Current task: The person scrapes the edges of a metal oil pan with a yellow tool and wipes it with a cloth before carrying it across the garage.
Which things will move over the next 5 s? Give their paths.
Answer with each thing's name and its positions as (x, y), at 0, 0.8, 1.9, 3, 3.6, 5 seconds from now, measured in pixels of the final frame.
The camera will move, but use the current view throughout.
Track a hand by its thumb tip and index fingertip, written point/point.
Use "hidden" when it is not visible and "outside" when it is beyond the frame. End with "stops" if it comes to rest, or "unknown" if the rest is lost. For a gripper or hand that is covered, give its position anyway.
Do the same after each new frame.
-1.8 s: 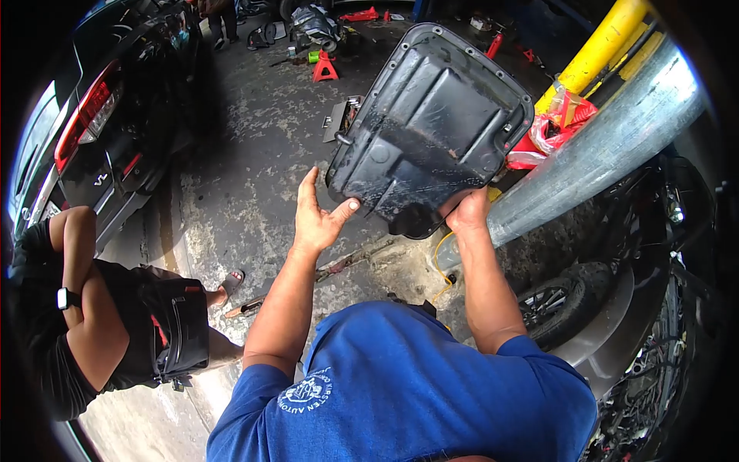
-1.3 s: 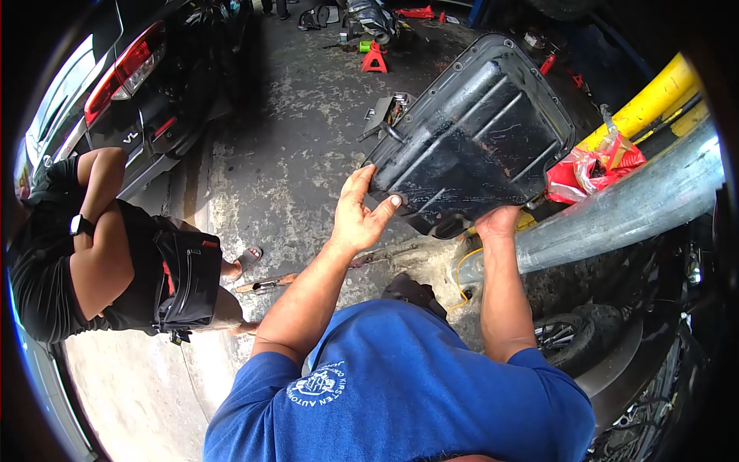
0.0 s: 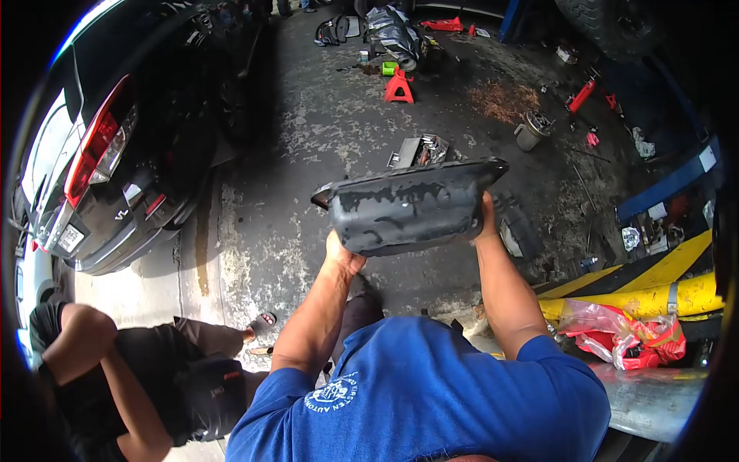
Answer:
black metal oil pan with attached tube: (408, 208) (326, 153) (331, 77) outside (309, 1) (348, 17)
left hand: (347, 213)/(364, 207) (289, 146)/(294, 146) (298, 81)/(305, 82) (281, 21)/(282, 27) (292, 4)/(293, 5) (334, 13)/(338, 14)
right hand: (476, 192)/(459, 182) (360, 126)/(353, 129) (348, 59)/(342, 59) outside/(315, 2) outside/(324, 1) (342, 16)/(339, 17)

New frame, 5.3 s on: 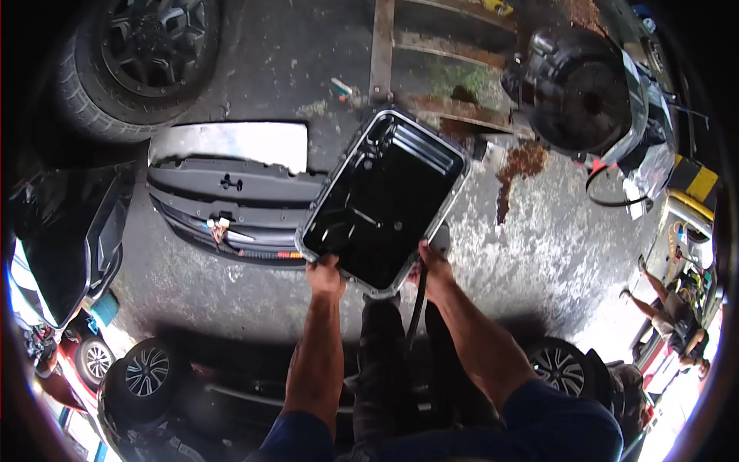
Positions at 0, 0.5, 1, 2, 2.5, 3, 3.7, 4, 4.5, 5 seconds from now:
black metal oil pan with attached tube: (385, 200) (387, 194) (393, 221) hidden hidden outside outside hidden hidden hidden
left hand: (334, 258)/(327, 236) (335, 259)/(326, 235) (322, 281)/(318, 248) unknown
right hand: (422, 240)/(415, 252) (430, 240)/(417, 248) (456, 267)/(429, 270) unknown

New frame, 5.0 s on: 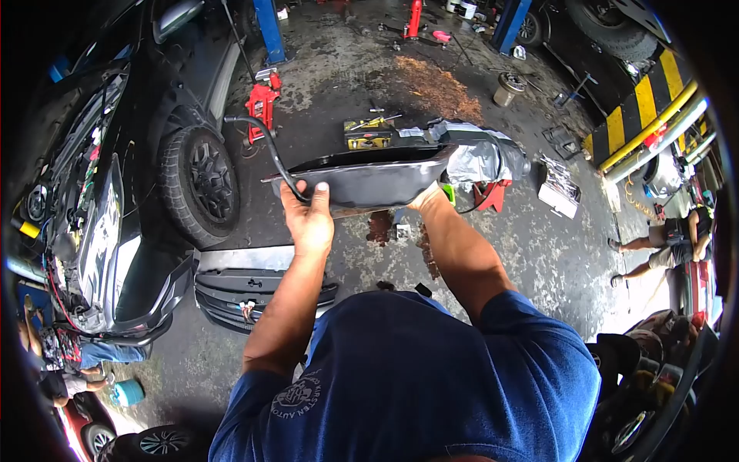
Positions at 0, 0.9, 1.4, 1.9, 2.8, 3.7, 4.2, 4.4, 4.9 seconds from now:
black metal oil pan with attached tube: (367, 179) (292, 189) (295, 188) (323, 219) (340, 252) (341, 250) (343, 247) (345, 236) (344, 253)
left hand: (317, 186)/(290, 177) (241, 178)/(257, 160) (243, 183)/(262, 163) (220, 208)/(241, 199) (330, 291)/(328, 287) (318, 269)/(319, 263) (316, 270)/(314, 262) (312, 263)/(311, 254) (317, 273)/(319, 267)
right hand: (410, 150)/(388, 152) (313, 211)/(340, 172) (327, 198)/(347, 169) (374, 171)/(351, 172) (353, 267)/(352, 277) (355, 268)/(359, 267) (354, 265)/(356, 263) (352, 260)/(353, 255) (356, 271)/(356, 270)

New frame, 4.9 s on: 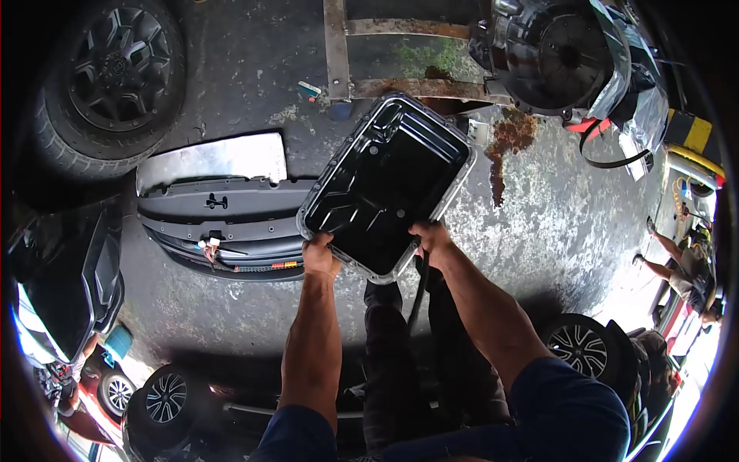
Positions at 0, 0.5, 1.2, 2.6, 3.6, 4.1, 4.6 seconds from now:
right hand: (408, 227)/(407, 223) (409, 237)/(408, 240) (408, 235)/(407, 233) unknown

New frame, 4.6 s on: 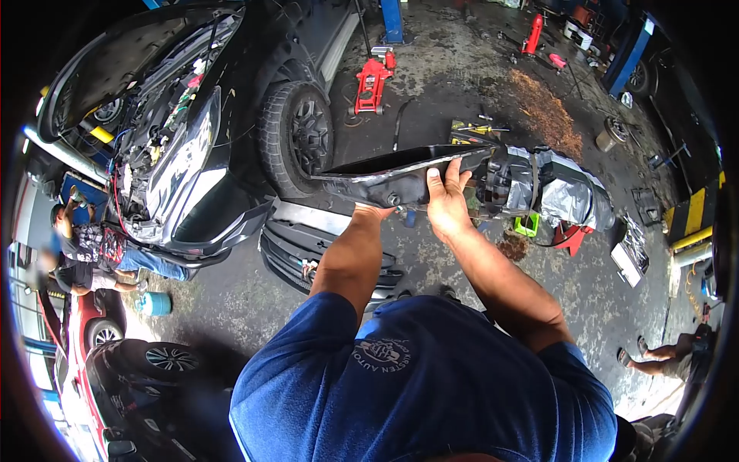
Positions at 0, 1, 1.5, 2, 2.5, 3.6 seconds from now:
black metal oil pan with attached tube: (404, 177) (417, 170) (458, 178) (458, 180) (458, 180) (462, 164)
left hand: (368, 162)/(391, 156) (379, 153)/(405, 149) (417, 164)/(431, 160) (417, 163)/(431, 161) (412, 160)/(427, 157) (394, 153)/(406, 143)
right hand: (431, 168)/(458, 159) (463, 166)/(480, 156) (507, 173)/(497, 168) (506, 181)/(497, 176) (504, 180)/(495, 175) (520, 176)/(503, 163)

